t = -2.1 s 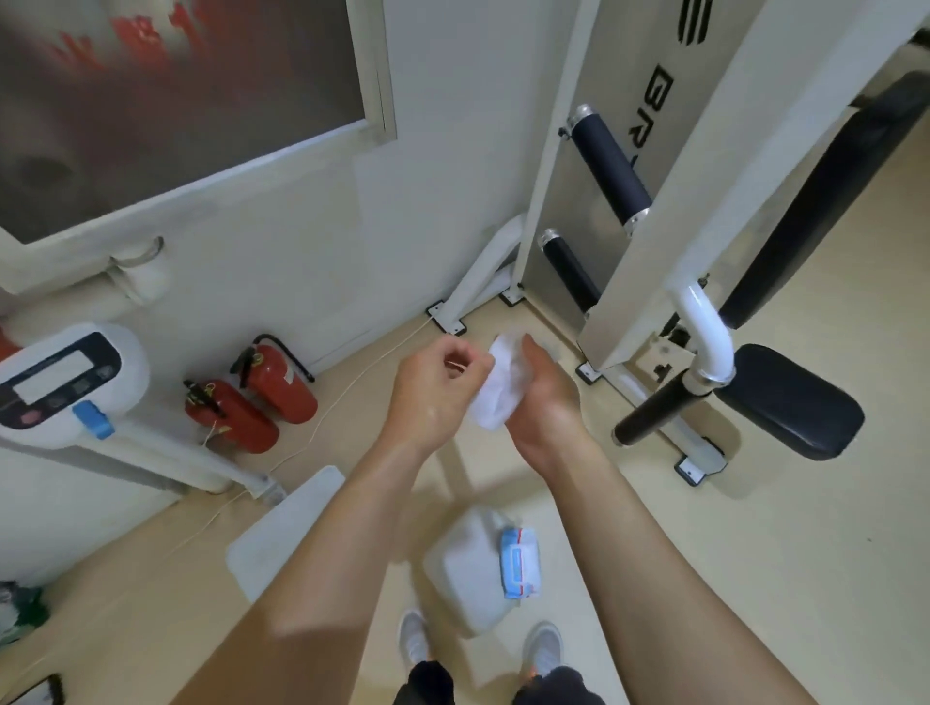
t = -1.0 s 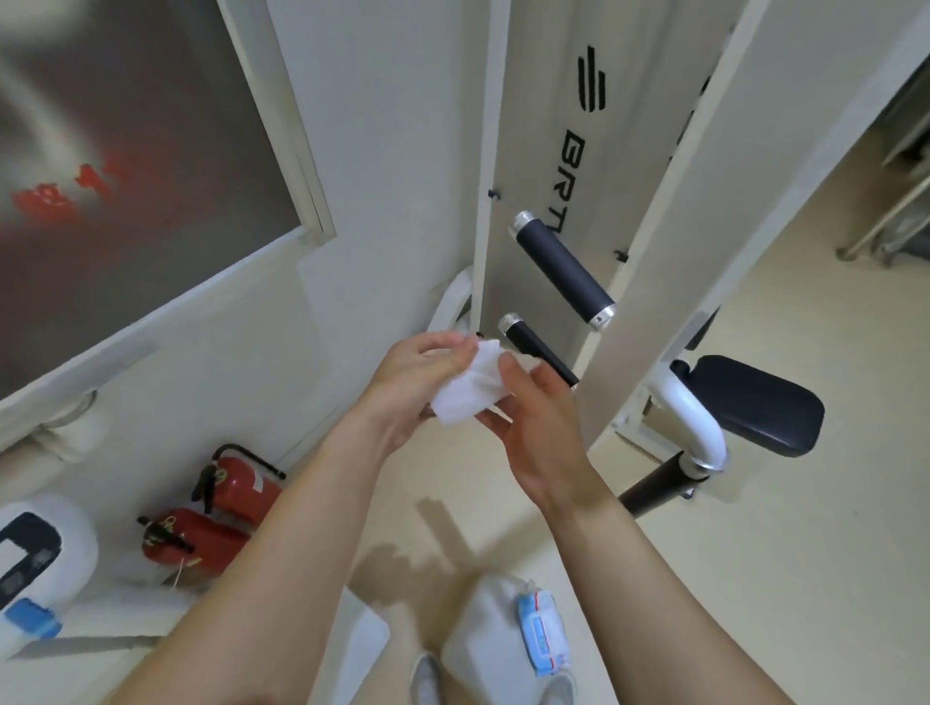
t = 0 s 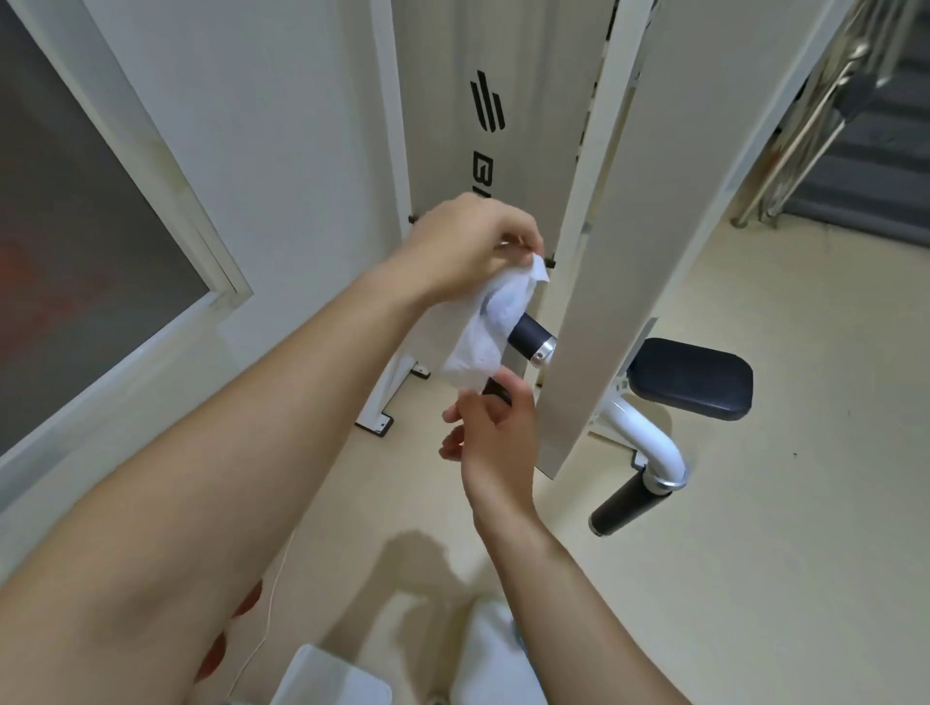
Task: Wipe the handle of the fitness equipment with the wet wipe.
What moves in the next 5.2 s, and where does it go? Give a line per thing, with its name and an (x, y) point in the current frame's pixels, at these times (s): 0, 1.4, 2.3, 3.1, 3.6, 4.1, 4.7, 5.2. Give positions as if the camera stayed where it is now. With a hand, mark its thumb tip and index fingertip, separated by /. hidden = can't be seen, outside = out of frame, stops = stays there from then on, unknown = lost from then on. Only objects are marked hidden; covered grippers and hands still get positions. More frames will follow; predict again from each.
white wet wipe: (494, 320) (526, 363) (530, 343) (533, 330) (544, 357) (525, 321) (509, 306) (529, 326)
left hand: (525, 258)/(537, 262) (522, 340)/(527, 348) (498, 355)/(493, 339) (508, 340)/(494, 316) (529, 349)/(517, 332) (512, 285)/(511, 305) (481, 279)/(484, 293) (492, 342)/(486, 325)
right hand: (465, 395)/(477, 370) (555, 338)/(626, 335) (564, 350)/(635, 350) (576, 338)/(648, 338) (569, 337)/(639, 330) (571, 330)/(639, 330) stops

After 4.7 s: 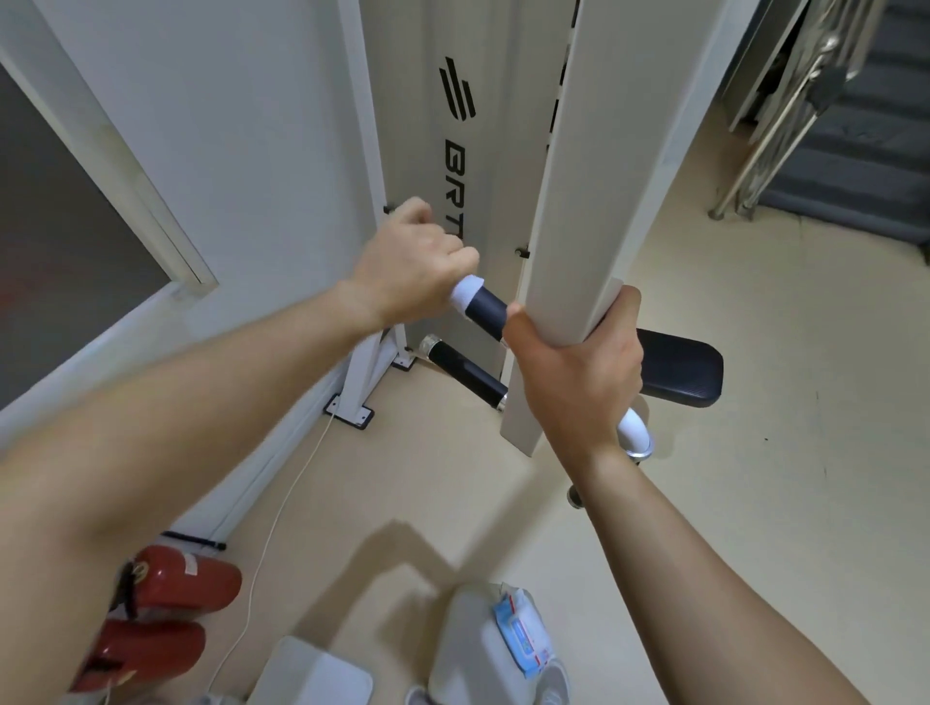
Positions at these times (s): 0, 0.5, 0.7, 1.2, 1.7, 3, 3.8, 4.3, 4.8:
white wet wipe: (465, 292) (486, 313) (465, 288) (447, 277) (430, 262) (373, 412) (399, 374) (415, 369) (416, 377)
left hand: (436, 265)/(439, 279) (449, 328)/(443, 312) (429, 248)/(439, 267) (413, 299)/(415, 284) (430, 285)/(436, 250) (346, 441)/(359, 429) (376, 413)/(401, 401) (400, 381)/(401, 373) (421, 412)/(419, 411)
right hand: (515, 309)/(583, 310) (515, 309)/(582, 309) (512, 303)/(581, 306) (512, 310)/(580, 311) (514, 308)/(583, 312) (377, 381)/(360, 408) (412, 360)/(402, 355) (460, 360)/(467, 354) (419, 371)/(434, 369)

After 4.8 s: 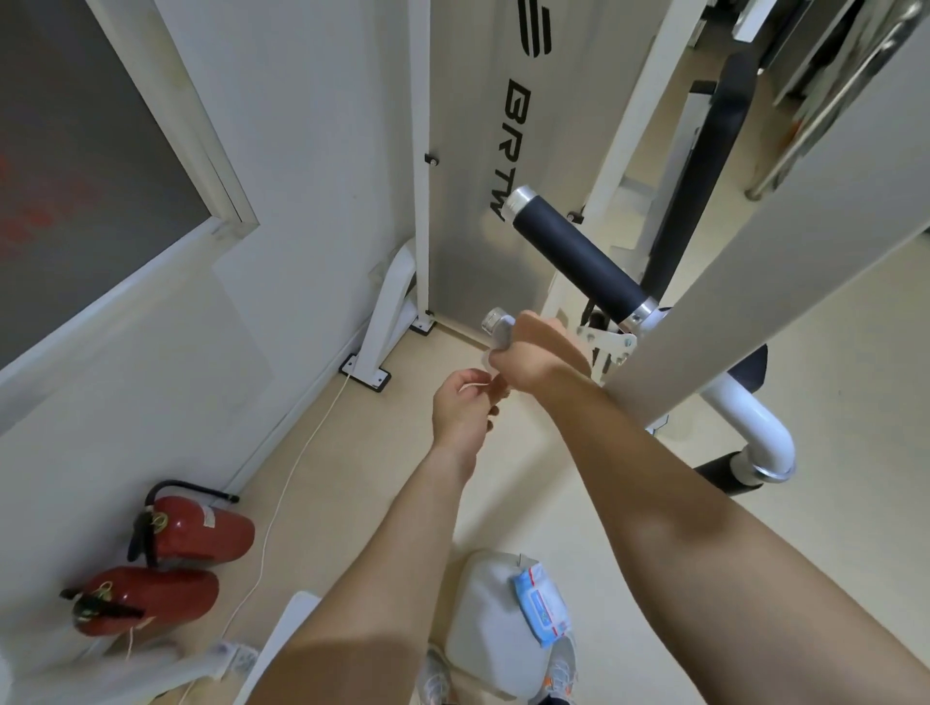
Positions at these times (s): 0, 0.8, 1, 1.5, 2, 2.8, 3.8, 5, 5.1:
white wet wipe: (496, 346) (557, 373) (528, 409) (504, 402) (478, 380) hidden (483, 390) (541, 445) (505, 416)
left hand: (498, 385)/(495, 383) (544, 376)/(547, 360) (565, 399)/(563, 380) (543, 382)/(544, 380) (512, 378)/(511, 371) (509, 371)/(512, 375) (511, 396)/(507, 390) (570, 433)/(563, 420) (533, 425)/(529, 406)
right hand: (502, 339)/(519, 338) (640, 363)/(753, 326) (686, 267)/(770, 267) (688, 284)/(768, 290) (683, 293)/(774, 300) (685, 300)/(776, 307) (677, 300)/(766, 315) (692, 303)/(776, 306) (683, 308)/(766, 310)

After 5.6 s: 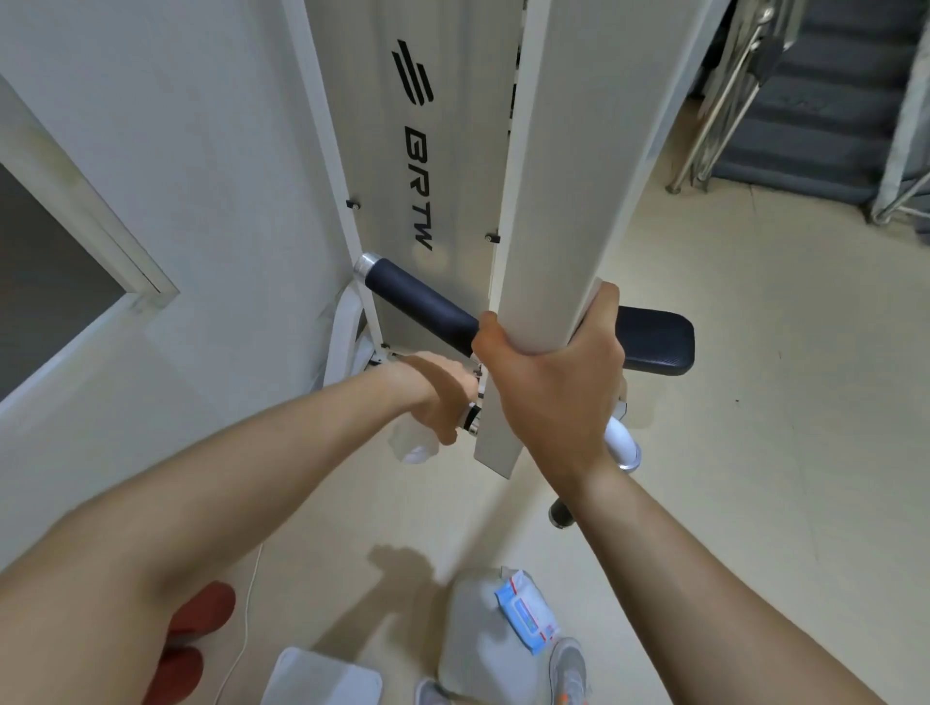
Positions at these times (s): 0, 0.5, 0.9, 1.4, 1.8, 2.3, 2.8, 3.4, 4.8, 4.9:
white wet wipe: (414, 438) (416, 335) (442, 516) (716, 566) (824, 451) (894, 257) (776, 147) (699, 60) (653, 35) (666, 42)
left hand: (449, 432)/(442, 422) (399, 376)/(420, 336) (440, 526)/(465, 490) (711, 565)/(722, 539) (785, 483)/(791, 468) (860, 263)/(834, 266) (738, 151)/(736, 149) (687, 42)/(681, 50) outside outside
right hand: (484, 318)/(560, 302) (488, 299)/(555, 290) (537, 394)/(568, 307) (723, 495)/(713, 508) (849, 434)/(829, 437) (915, 214)/(905, 234) (791, 121)/(794, 130) (709, 53)/(702, 48) (650, 39)/(655, 38) (655, 36)/(659, 37)

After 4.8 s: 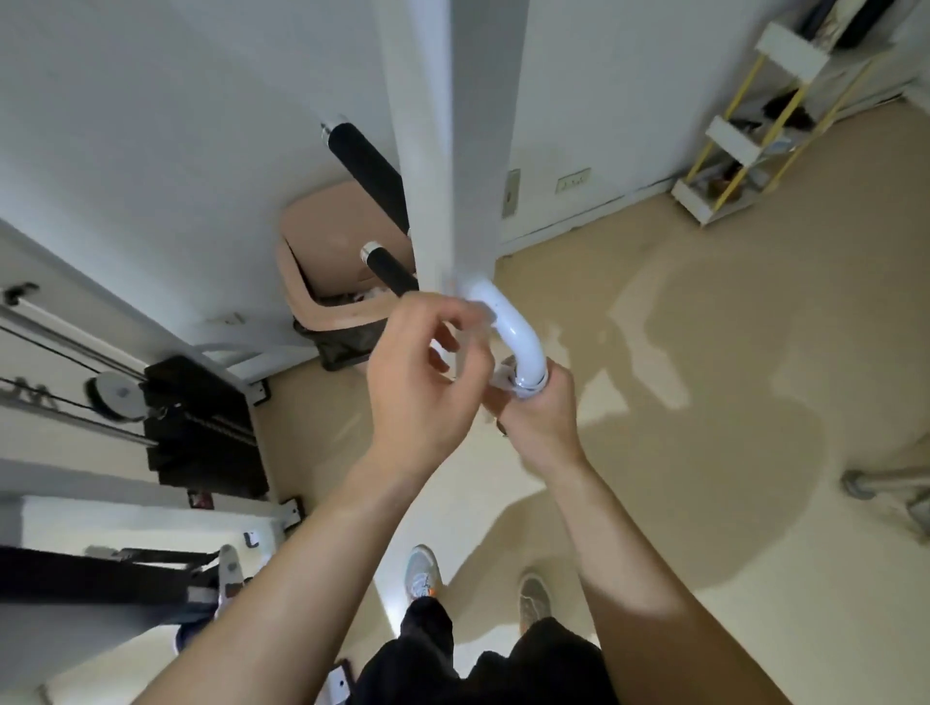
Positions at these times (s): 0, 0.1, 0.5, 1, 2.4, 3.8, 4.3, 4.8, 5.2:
white wet wipe: (501, 378) (495, 429) hidden hidden (506, 426) (511, 419) (490, 429) (505, 424) (508, 429)
left hand: (470, 328)/(475, 320) (517, 307)/(509, 303) (525, 297)/(521, 317) (535, 277)/(528, 300) (527, 274)/(516, 301) (530, 283)/(516, 302) (518, 284)/(506, 301) (525, 276)/(512, 295) (526, 277)/(513, 295)
right hand: (472, 386)/(492, 391) (470, 395)/(491, 400) (492, 384)/(486, 396) (522, 363)/(515, 376) (493, 401)/(510, 410) (493, 383)/(517, 391) (493, 400)/(501, 421) (490, 393)/(504, 403) (493, 397)/(500, 405)

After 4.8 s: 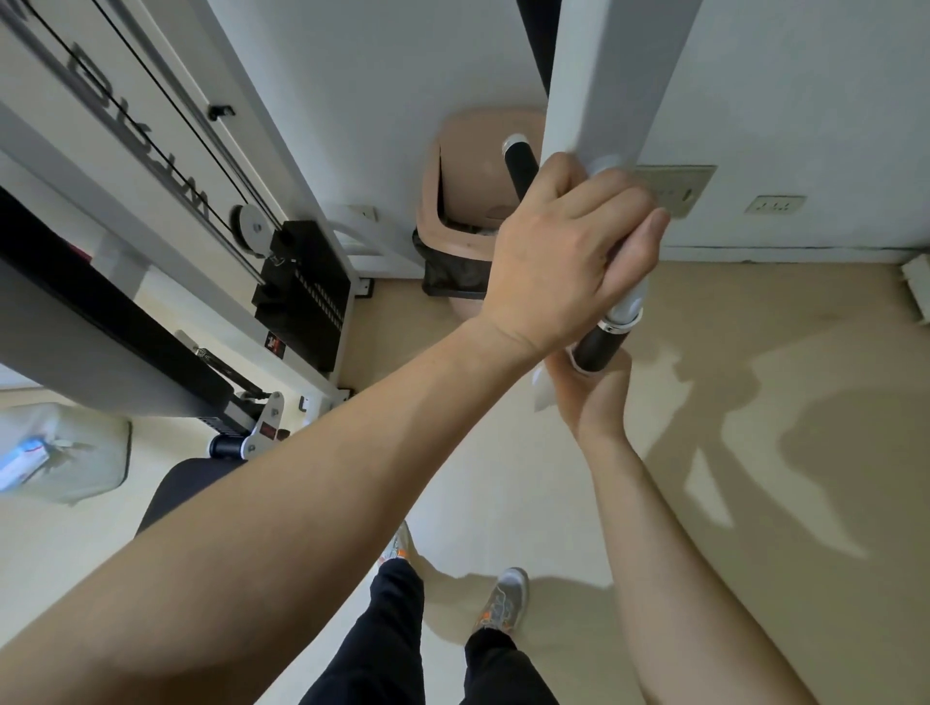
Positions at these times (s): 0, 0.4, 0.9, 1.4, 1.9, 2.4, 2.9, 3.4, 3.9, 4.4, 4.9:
white wet wipe: (545, 385) (545, 391) (545, 386) (545, 394) (484, 411) (362, 279) (360, 259) (382, 228) (401, 59) (530, 47) (554, 92)
left hand: (640, 187)/(617, 227) (640, 191)/(619, 228) (645, 188)/(620, 230) (645, 186)/(621, 227) (458, 278)/(464, 261) (342, 248)/(324, 251) (344, 222)/(339, 218) (367, 160)/(364, 144) outside outside (522, 102)/(568, 67)
right hand: (547, 348)/(553, 359) (547, 354)/(547, 359) (552, 351)/(550, 373) (553, 369)/(562, 386) (493, 368)/(476, 371) (376, 242)/(376, 245) (415, 250)/(400, 247) (442, 256)/(431, 253) (368, 136)/(390, 104) (455, 96)/(485, 99) (463, 20)/(568, 5)

